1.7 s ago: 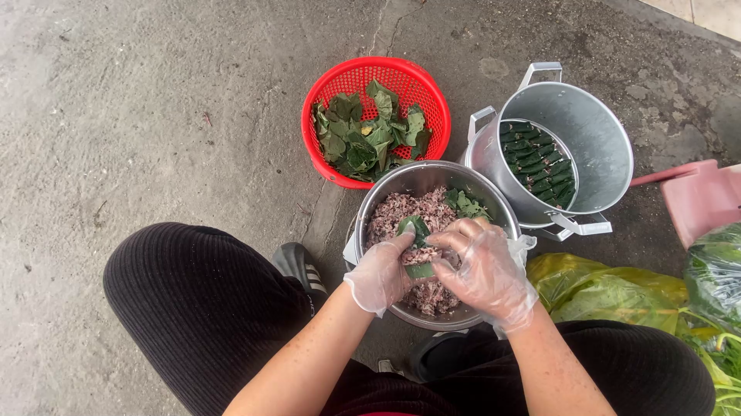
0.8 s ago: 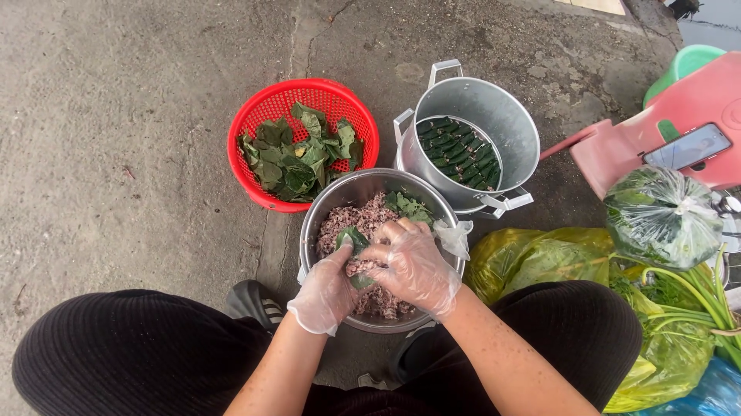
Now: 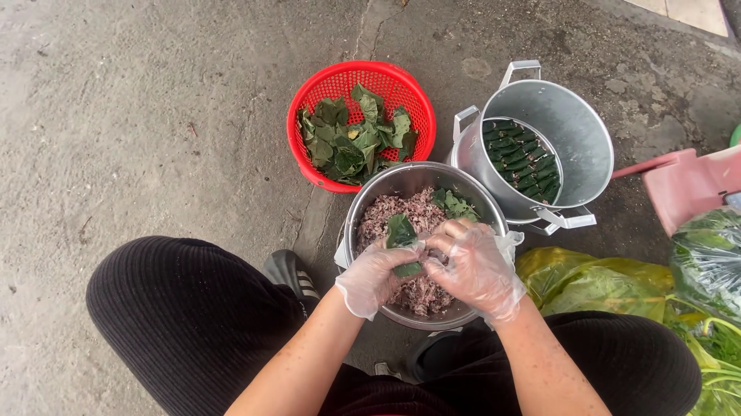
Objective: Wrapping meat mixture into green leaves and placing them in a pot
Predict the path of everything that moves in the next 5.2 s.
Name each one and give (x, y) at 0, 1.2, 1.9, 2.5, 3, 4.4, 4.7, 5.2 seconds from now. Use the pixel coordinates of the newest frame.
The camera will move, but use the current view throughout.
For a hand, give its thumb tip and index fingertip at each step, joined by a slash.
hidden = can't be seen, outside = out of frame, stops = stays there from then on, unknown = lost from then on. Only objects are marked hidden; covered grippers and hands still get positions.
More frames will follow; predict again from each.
green leaf wrap with meat filling: (404, 245) (397, 238) (389, 233) (383, 233) (391, 236) (403, 237) stops
left hand: (426, 250)/(420, 237) (400, 225)/(406, 222) (389, 213)/(403, 215) (381, 210)/(395, 213) (387, 218)/(399, 220) (413, 244)/(417, 227) (414, 240)/(412, 228) (412, 239)/(409, 234)
right hand: (427, 257)/(427, 251) (432, 264)/(440, 272) (412, 263)/(427, 246) (438, 240)/(435, 242) (417, 249)/(419, 240) (415, 244)/(416, 243) (422, 245)/(427, 236) (441, 229)/(436, 228)

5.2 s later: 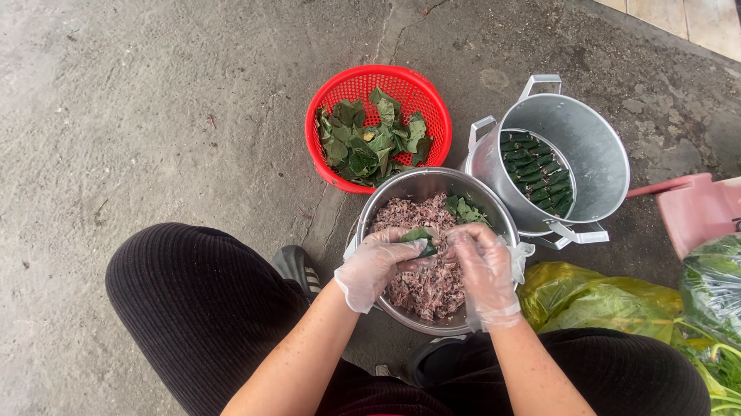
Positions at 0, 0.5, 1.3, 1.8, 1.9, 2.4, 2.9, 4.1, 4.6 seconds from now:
green leaf wrap with meat filling: (418, 240) (417, 245) (424, 238) (425, 241) (431, 244) (496, 198) (556, 169) hidden hidden
green leaf wrap with meat filling: hidden hidden hidden hidden hidden hidden (470, 224) (468, 233) (430, 259)
left hand: (426, 244)/(423, 239) (422, 247)/(423, 237) (424, 239)/(426, 226) (426, 238)/(427, 229) (425, 242)/(426, 234) (419, 235)/(421, 228) (414, 235)/(418, 232) (410, 225)/(413, 225) (438, 257)/(434, 250)
right hand: (455, 236)/(450, 235) (428, 258)/(429, 241) (442, 240)/(435, 233) (432, 247)/(435, 215) (427, 254)/(425, 226) (500, 202)/(501, 192) (563, 168)/(570, 165) (480, 233)/(484, 236) (432, 255)/(435, 254)

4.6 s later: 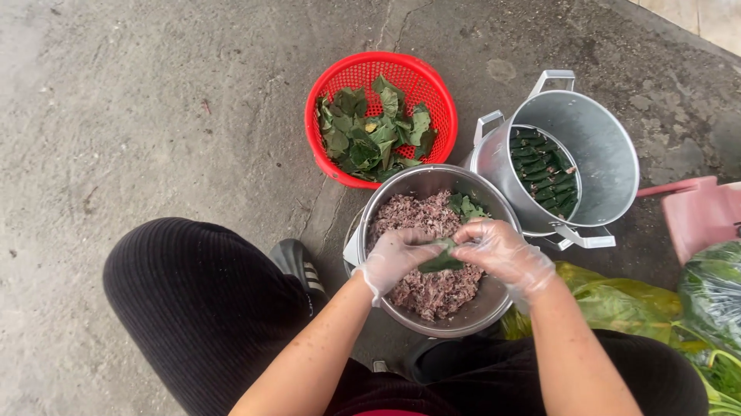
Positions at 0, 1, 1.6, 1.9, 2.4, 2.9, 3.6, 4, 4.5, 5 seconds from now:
green leaf wrap with meat filling: (440, 258) (440, 238) (397, 225) (387, 217) (385, 208) (388, 210) (398, 218) (399, 219) (424, 238) (439, 265)
left hand: (448, 255)/(442, 247) (407, 215)/(423, 227) (388, 209)/(389, 206) (371, 206)/(374, 205) (365, 196)/(373, 193) (368, 196)/(370, 190) (384, 232)/(385, 202) (385, 206)/(387, 197) (414, 217)/(422, 216) (441, 247)/(442, 249)
right hand: (442, 254)/(445, 252) (454, 237)/(462, 236) (454, 252)/(458, 244) (419, 253)/(422, 237) (400, 242)/(400, 239) (413, 250)/(408, 247) (452, 217)/(445, 215) (459, 215)/(445, 212) (451, 232)/(458, 228) (448, 254)/(451, 231)

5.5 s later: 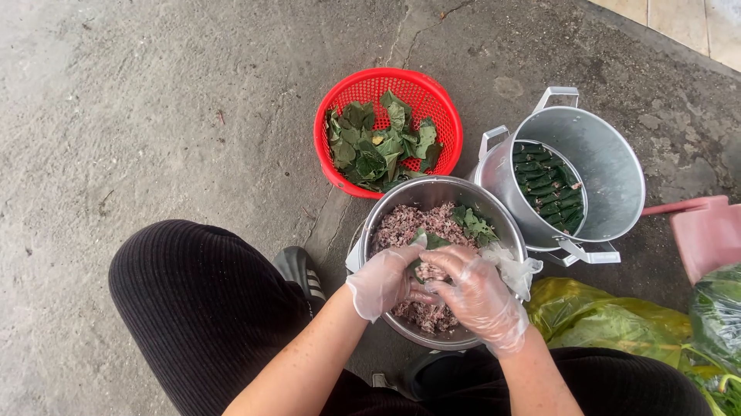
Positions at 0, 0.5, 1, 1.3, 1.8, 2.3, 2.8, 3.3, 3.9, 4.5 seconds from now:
left hand: (427, 238)/(438, 250) (430, 242)/(444, 262) (440, 244)/(446, 263) (446, 264)/(443, 259) (432, 250)/(432, 249) (427, 240)/(433, 255) (425, 243)/(435, 259) (446, 266)/(446, 260) (449, 271)/(442, 259) (433, 242)/(431, 240)
right hand: (431, 281)/(421, 257) (420, 286)/(429, 258) (430, 280)/(438, 265) (435, 274)/(440, 254) (453, 273)/(453, 265) (442, 268)/(441, 264) (433, 279)/(432, 270) (428, 275)/(436, 269) (438, 273)/(441, 275) (461, 263)/(458, 256)

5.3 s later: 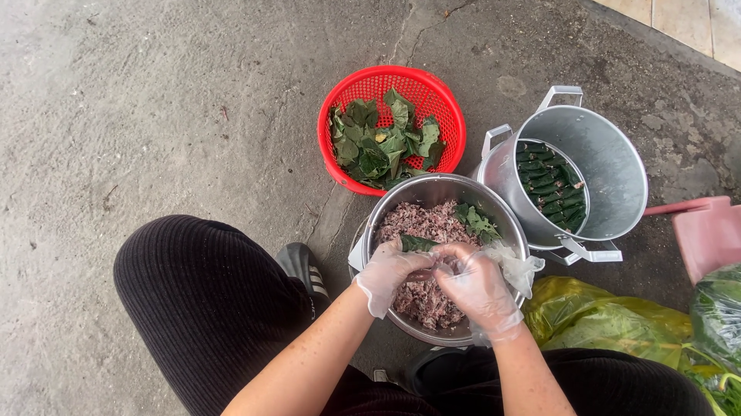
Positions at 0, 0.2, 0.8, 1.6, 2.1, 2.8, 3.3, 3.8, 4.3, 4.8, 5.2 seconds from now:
green leaf wrap with meat filling: (418, 247) (420, 248) (419, 244) (417, 240) (422, 250) (423, 248) (425, 250) (433, 246) stops
left hand: (441, 262)/(432, 248) (440, 266)/(432, 252) (435, 255)/(427, 241) (417, 218)/(418, 226) (423, 231)/(423, 237) (430, 233)/(426, 238) (430, 236)/(431, 244) (437, 245)/(436, 243) (450, 261)/(446, 243) stops
right hand: (442, 271)/(433, 255) (445, 272)/(433, 259) (456, 258)/(455, 251) (454, 267)/(443, 254) (433, 260)/(436, 253) (437, 268)/(434, 250) (430, 266)/(426, 256) (437, 257)/(439, 253) (442, 258)/(448, 252) (442, 259)/(449, 254) (444, 261)/(454, 248)

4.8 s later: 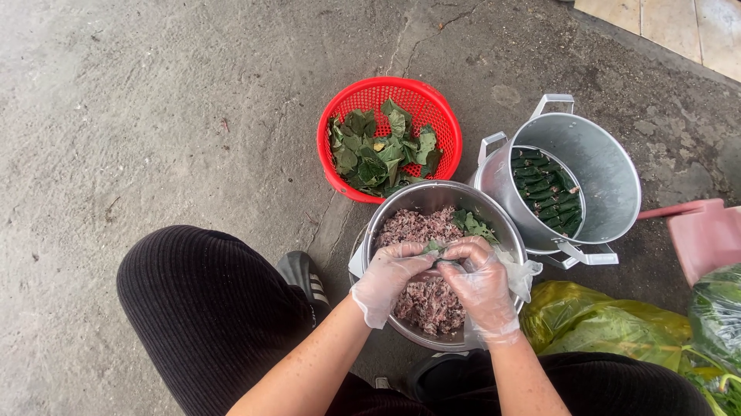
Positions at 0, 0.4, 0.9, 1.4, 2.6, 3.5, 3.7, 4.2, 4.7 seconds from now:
green leaf wrap with meat filling: (434, 253) (435, 253) (434, 254) (431, 260) (454, 253) (536, 209) (583, 173) (549, 167) hidden
left hand: (443, 259)/(439, 252) (444, 264)/(439, 249) (429, 258)/(425, 253) (443, 269)/(440, 248) (426, 236)/(435, 235) (426, 237)/(432, 230) (427, 237)/(433, 233) (433, 243)/(437, 241) (430, 241)/(437, 240)
right hand: (440, 263)/(446, 258) (442, 265)/(451, 252) (436, 264)/(447, 248) (447, 261)/(453, 254) (457, 244)/(449, 247) (528, 213)/(534, 201) (572, 180)/(580, 170) (552, 164)/(556, 162) (578, 140)/(575, 140)

